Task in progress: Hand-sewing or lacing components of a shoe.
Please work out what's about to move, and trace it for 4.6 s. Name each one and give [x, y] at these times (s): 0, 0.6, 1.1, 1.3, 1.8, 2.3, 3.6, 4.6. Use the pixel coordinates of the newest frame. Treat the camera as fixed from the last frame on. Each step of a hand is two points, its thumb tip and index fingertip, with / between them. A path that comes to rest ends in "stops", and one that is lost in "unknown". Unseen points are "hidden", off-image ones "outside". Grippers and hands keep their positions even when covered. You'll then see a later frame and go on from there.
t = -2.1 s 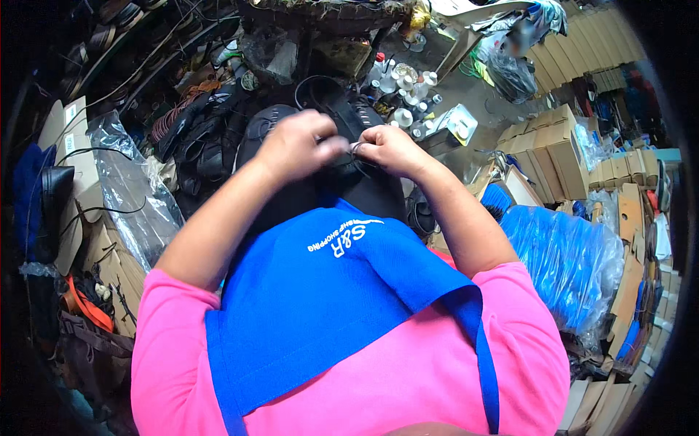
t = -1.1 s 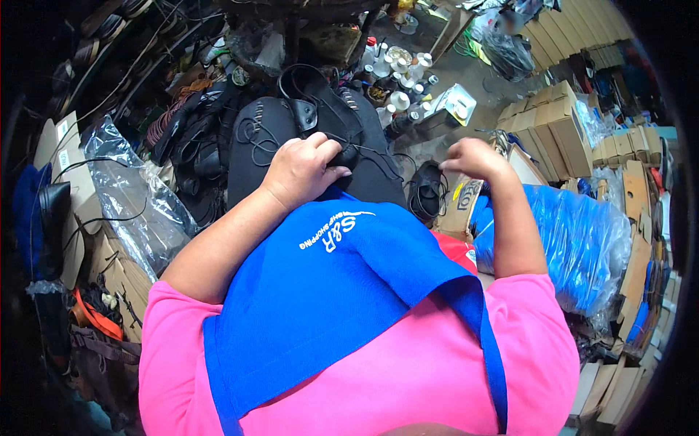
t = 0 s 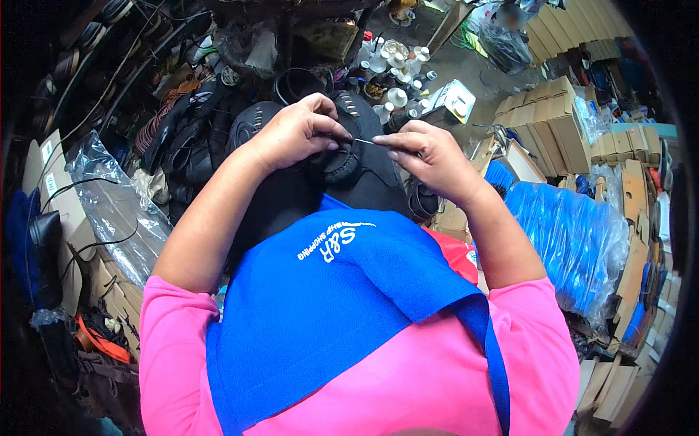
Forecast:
black leather shoe upper with strap: [328, 136] [330, 143] [329, 143] [330, 139] [328, 139] [322, 132] [327, 127] [333, 123]
black thread with needles: [356, 142] [356, 149] [354, 148] [357, 147] [349, 146] [311, 149] [346, 149] [347, 153]
left hand: [328, 148]/[346, 136] [331, 149]/[346, 136] [335, 149]/[346, 136] [337, 149]/[348, 135] [334, 151]/[346, 131] [219, 139]/[235, 121] [326, 151]/[335, 144] [340, 154]/[337, 142]
right hand: [397, 156]/[381, 144] [390, 156]/[373, 150] [382, 150]/[366, 145] [383, 151]/[367, 147] [362, 154]/[351, 146] [371, 171]/[356, 153] [378, 153]/[355, 147] [356, 153]/[353, 145]

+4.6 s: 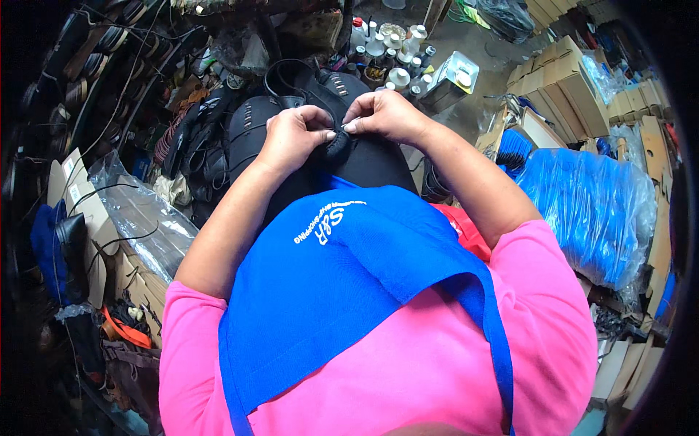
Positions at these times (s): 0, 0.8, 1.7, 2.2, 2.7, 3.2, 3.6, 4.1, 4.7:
black leather shoe upper with strap: [321, 104] [320, 106] [310, 115] [310, 115] [310, 115] [310, 115] [317, 121] [323, 117] [326, 116]
black leather shoe: [72, 256] [72, 256] [72, 256] [72, 256] [171, 193] [212, 212] stops
black thread with needles: [340, 130] [360, 118] [323, 128] [299, 125] [308, 132] [289, 134] [339, 114] stops
left hand: [332, 131]/[328, 121] [324, 132]/[324, 126] [173, 136]/[176, 135] [123, 187]/[119, 177] [131, 154]/[125, 143] [134, 182]/[134, 170] [315, 121]/[321, 103] [328, 124]/[334, 115] [325, 129]/[333, 116]
right hand: [348, 128]/[345, 122] [391, 94]/[392, 86] [428, 61]/[422, 67] [461, 125]/[453, 113] [422, 128]/[408, 119] [383, 106]/[376, 99] [364, 112]/[358, 106] [357, 126]/[350, 121] [368, 123]/[356, 126]

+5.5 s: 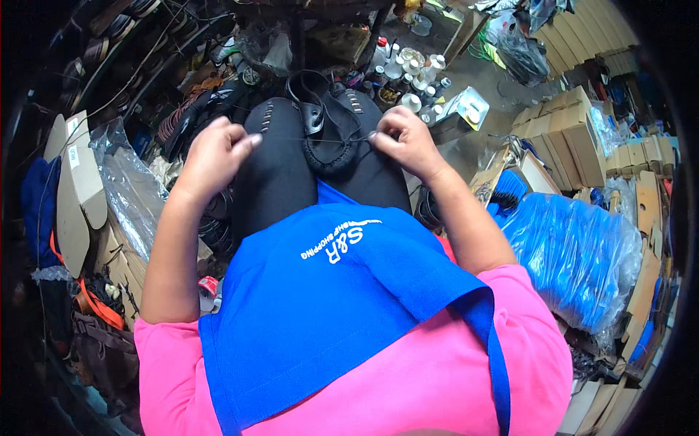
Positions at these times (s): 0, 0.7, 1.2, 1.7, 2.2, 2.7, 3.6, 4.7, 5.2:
black leather shoe: [205, 204] [205, 204] [205, 204] [210, 197] [205, 172] [32, 194] [95, 290] [98, 284] [98, 284]
black thread with needles: [322, 140] [331, 138] [304, 145] [311, 141] [304, 138] [317, 143] [301, 167] [303, 161] [313, 154]
left hand: [258, 139]/[248, 141] [217, 99]/[223, 125] [210, 224]/[199, 200] [222, 202]/[216, 202] [189, 171]/[198, 175] unknown
right hand: [373, 140]/[381, 133] [426, 105]/[423, 126] [360, 130]/[348, 108] [352, 127]/[359, 111] [344, 133]/[352, 117] [348, 130]/[364, 132] [350, 130]/[368, 128] [338, 134]/[354, 137] [342, 138]/[358, 136]

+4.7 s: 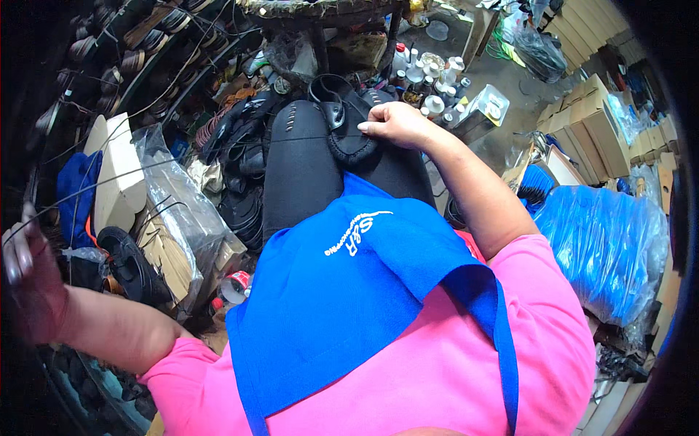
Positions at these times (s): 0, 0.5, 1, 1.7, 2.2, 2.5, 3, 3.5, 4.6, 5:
black thread with needles: [322, 137] [339, 147] [341, 164] [373, 129] [371, 130] [371, 131] [374, 133] [351, 132] [369, 137] [371, 136]
right hand: [361, 128]/[376, 132] [364, 131]/[380, 131] [382, 143]/[399, 138] [404, 134]/[392, 126] [394, 127]/[384, 124] [395, 124]/[385, 124] [391, 134]/[381, 132] [393, 141]/[378, 133] [398, 135]/[381, 133] [399, 135]/[379, 132]

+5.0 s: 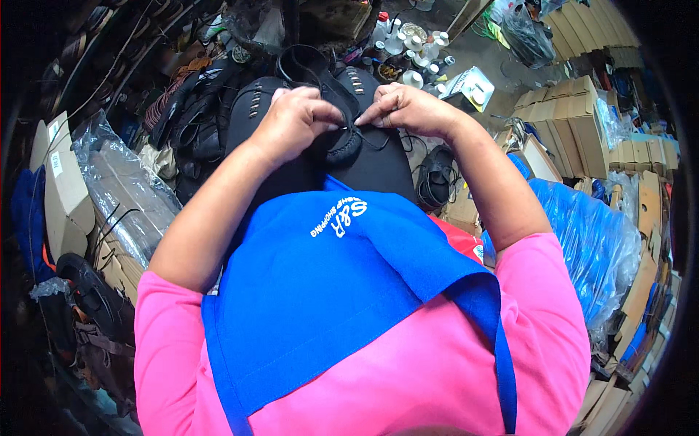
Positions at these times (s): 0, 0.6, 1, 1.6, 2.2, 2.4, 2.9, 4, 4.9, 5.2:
black thread with needles: [349, 128] [347, 125] [350, 128] [358, 123] [352, 123] [339, 121] [375, 105] [354, 117] [352, 125] [343, 126]
left hand: [329, 131]/[335, 123] [326, 138]/[326, 124] [337, 132]/[336, 123] [321, 133]/[321, 125] [323, 133]/[327, 127] [295, 141]/[307, 132] [303, 137]/[314, 141] [338, 125]/[339, 113] [328, 135]/[346, 123] [330, 126]/[340, 114]
right hand: [383, 128]/[359, 123] [368, 132]/[354, 117] [359, 129]/[358, 123] [381, 135]/[376, 120] [385, 120]/[378, 112] [387, 123]/[376, 121] [441, 45]/[417, 54] [372, 115]/[364, 107] [370, 125]/[365, 123] [365, 130]/[353, 126]

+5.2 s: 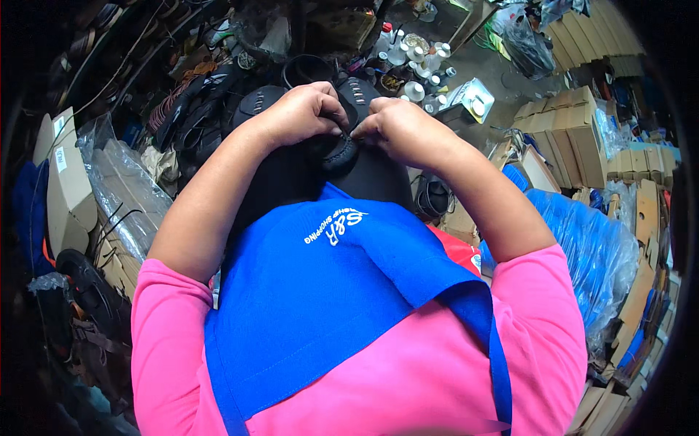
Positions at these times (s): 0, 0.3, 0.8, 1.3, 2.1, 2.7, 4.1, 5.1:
black leather shoe upper with strap: [330, 122] [329, 117] [324, 117] [324, 117] [326, 103] [326, 107] [331, 108] [330, 111]
black thread with needles: [346, 135] [347, 131] [354, 126] [328, 131] [294, 140] [343, 131] [358, 133] [353, 132]
left hand: [333, 135]/[343, 124] [316, 135]/[316, 110] [242, 65]/[277, 83] [215, 132]/[215, 116] [282, 80]/[277, 72] [331, 165]/[325, 147] [328, 132]/[353, 126] [336, 124]/[355, 122]
right hand: [367, 140]/[356, 136] [362, 128]/[359, 123] [424, 76]/[403, 84] [432, 130]/[425, 116] [350, 138]/[361, 147] [359, 121]/[381, 124] [379, 137]/[373, 128] [372, 134]/[370, 126]

